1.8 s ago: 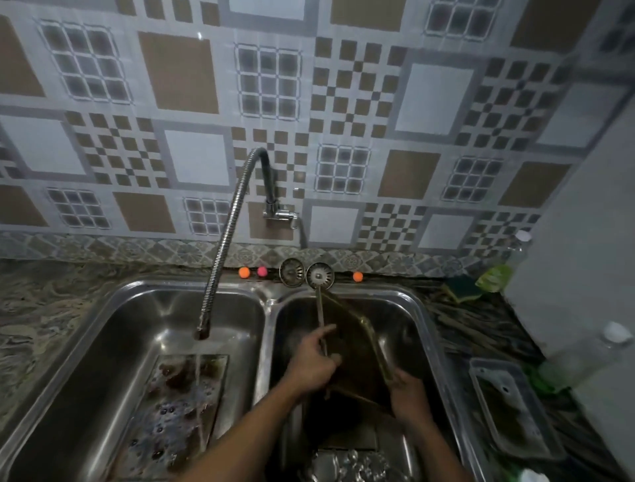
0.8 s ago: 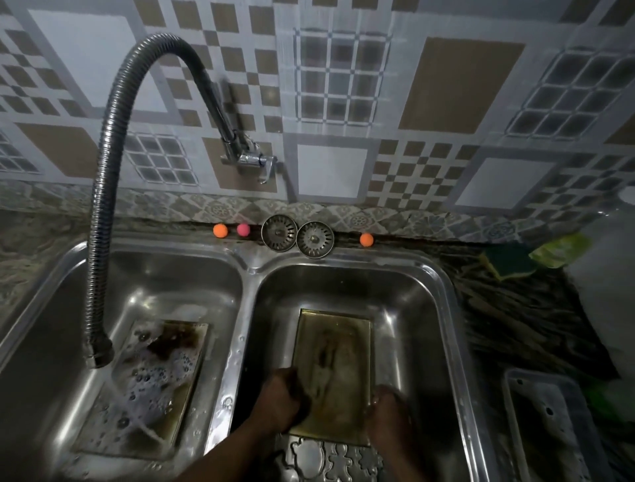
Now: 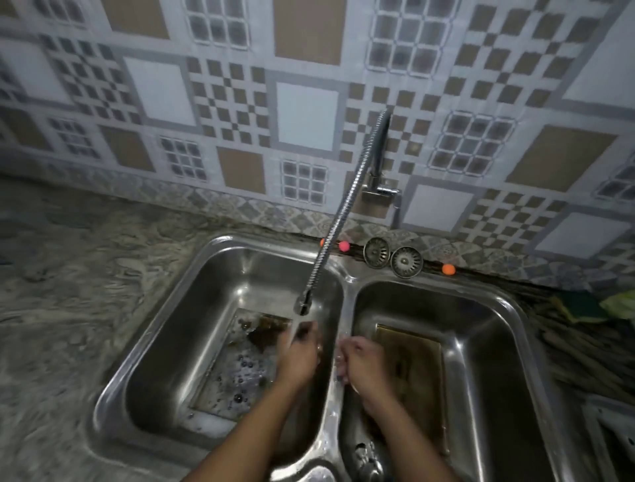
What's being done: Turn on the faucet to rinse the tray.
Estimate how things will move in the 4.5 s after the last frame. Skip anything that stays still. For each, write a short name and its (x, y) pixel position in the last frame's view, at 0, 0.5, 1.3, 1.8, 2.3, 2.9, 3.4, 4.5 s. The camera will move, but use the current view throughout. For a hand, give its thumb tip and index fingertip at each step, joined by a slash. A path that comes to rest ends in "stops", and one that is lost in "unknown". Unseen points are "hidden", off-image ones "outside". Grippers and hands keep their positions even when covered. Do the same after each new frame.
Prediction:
dark-stained metal baking tray: (245, 364) (253, 363) (249, 331) (282, 353) (272, 377) (263, 346) (294, 327) (272, 327)
left hand: (316, 326)/(321, 336) (224, 375)/(221, 376) (238, 355)/(242, 363) (259, 369)/(265, 368) (247, 390)/(244, 363) (238, 369)/(230, 328) (277, 353)/(277, 336) (273, 321)/(289, 333)
right hand: (342, 340)/(336, 351) (273, 380)/(280, 392) (240, 346)/(246, 348) (290, 356)/(305, 335) (313, 387)/(302, 385) (294, 384)/(297, 366) (312, 337)/(320, 320) (282, 348)/(274, 343)

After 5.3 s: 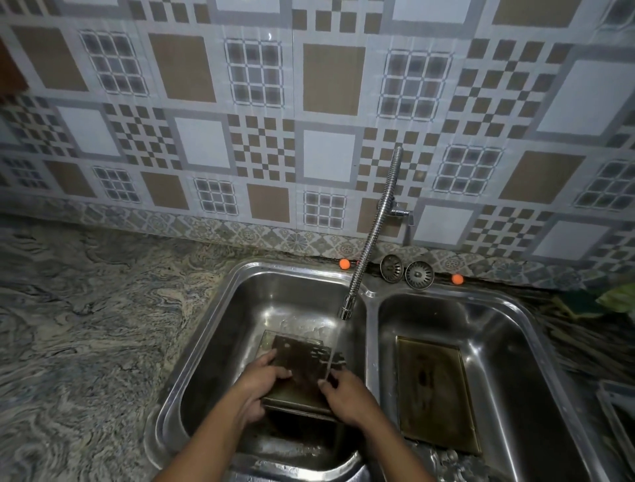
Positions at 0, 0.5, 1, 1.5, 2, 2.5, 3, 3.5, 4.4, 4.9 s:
dark-stained metal baking tray: (301, 376) (318, 399) (316, 387) (306, 347) (315, 352) (316, 366) (300, 348) (292, 310) (425, 349) (437, 393)
left hand: (289, 377)/(281, 349) (301, 397)/(294, 358) (294, 372)/(290, 339) (285, 352)/(271, 329) (319, 336)/(318, 317) (290, 376)/(288, 338) (287, 357)/(272, 325) (275, 342)/(271, 314) (387, 358)/(400, 346) (421, 401)/(422, 398)
right hand: (319, 376)/(323, 370) (304, 350)/(308, 347) (300, 345)/(297, 330) (344, 354)/(333, 350) (310, 379)/(299, 353) (318, 357)/(325, 350) (327, 365)/(324, 345) (344, 346)/(336, 334) (460, 391)/(459, 380) (483, 404)/(480, 406)

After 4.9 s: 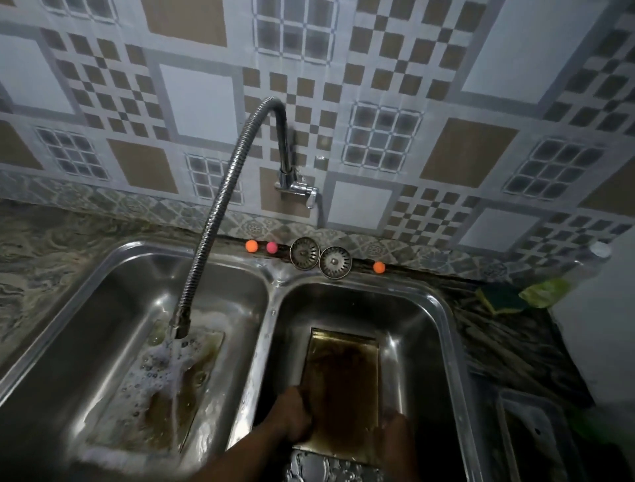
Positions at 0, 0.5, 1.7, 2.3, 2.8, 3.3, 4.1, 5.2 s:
metal baking tray with brown center: (161, 388) (161, 388) (165, 381) (175, 357) (195, 351) (169, 378) (162, 399) (154, 350)
left hand: (313, 410)/(316, 405) (331, 401)/(325, 384) (122, 401)/(128, 398) (145, 408)/(153, 399) (172, 401)/(175, 379) (124, 403)/(131, 370) (129, 421)/(132, 394) (162, 343)/(167, 310)
right hand: (382, 410)/(380, 410) (373, 415)/(366, 400) (178, 403)/(180, 404) (151, 355)/(167, 351) (196, 375)/(207, 353) (181, 404)/(192, 395) (176, 407)/(179, 419) (144, 410)/(141, 386)

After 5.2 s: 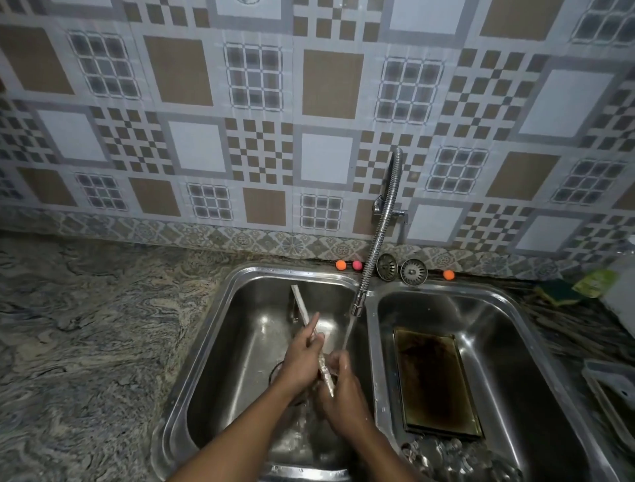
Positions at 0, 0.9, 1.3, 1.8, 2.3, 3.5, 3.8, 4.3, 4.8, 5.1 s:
metal baking tray with brown center: (312, 340) (316, 385) (339, 382) (347, 365) (313, 421) (318, 369) (314, 363) (322, 354) (338, 353) (334, 355)
left hand: (323, 331)/(319, 307) (294, 382)/(289, 362) (323, 380)/(315, 364) (334, 365)/(320, 339) (338, 388)/(350, 357) (304, 368)/(308, 367) (300, 371)/(293, 344) (330, 337)/(315, 321) (328, 384)/(340, 335) (306, 390)/(330, 346)
right hand: (320, 383)/(321, 361) (338, 382)/(343, 370) (362, 373)/(369, 345) (378, 367)/(386, 344) (321, 396)/(303, 417) (346, 346)/(338, 347) (349, 360)/(344, 351) (325, 381)/(323, 347) (336, 324)/(330, 353) (347, 316)/(344, 318)

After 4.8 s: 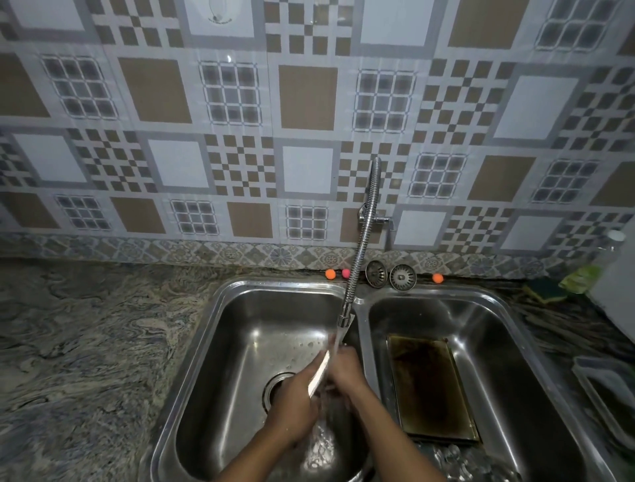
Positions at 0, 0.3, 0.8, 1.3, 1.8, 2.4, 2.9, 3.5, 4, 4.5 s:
metal baking tray with brown center: (327, 366) (324, 368) (325, 365) (327, 367) (348, 386) (448, 351) (438, 359) (429, 386) stops
left hand: (319, 398)/(329, 347) (297, 406)/(319, 358) (289, 370)/(284, 336) (318, 380)/(303, 352) (351, 389)/(358, 414) (441, 361)/(431, 315) (437, 369)/(414, 330) (400, 397)/(400, 400) (405, 368)/(394, 353) (357, 319)/(346, 305)
right hand: (326, 336)/(321, 365) (336, 326)/(333, 329) (351, 377)/(357, 361) (355, 363)/(360, 329) (357, 335)/(365, 314) (468, 394)/(462, 391) (471, 393)/(472, 390) (467, 407)/(468, 396) (420, 353)/(415, 345) (395, 240)/(394, 228)

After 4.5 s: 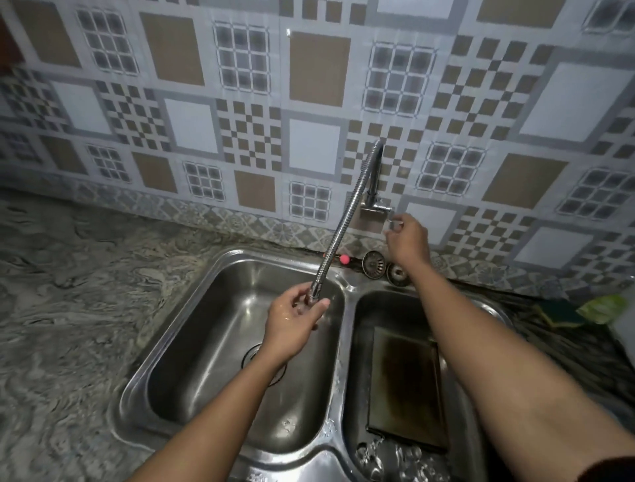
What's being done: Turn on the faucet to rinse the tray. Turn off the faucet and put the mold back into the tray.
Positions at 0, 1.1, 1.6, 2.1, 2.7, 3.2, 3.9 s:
bunch of metal cookie cutter molds: (402, 461) (402, 461) (402, 461) (412, 461) (435, 465) (412, 381) (409, 384)
chrome faucet lever handle: (393, 218) (395, 197) stops
left hand: (325, 301)/(318, 286) (326, 323)/(326, 317) (386, 467)/(380, 449) (387, 453)/(369, 430) (407, 467)/(397, 452) (428, 411)/(415, 405) (387, 387)/(371, 364)
right hand: (389, 231)/(392, 218) (396, 252)/(399, 243) (427, 470)/(437, 468) (424, 473)/(441, 464) (459, 467)/(460, 456) (422, 375)/(419, 377) (438, 400)/(433, 397)

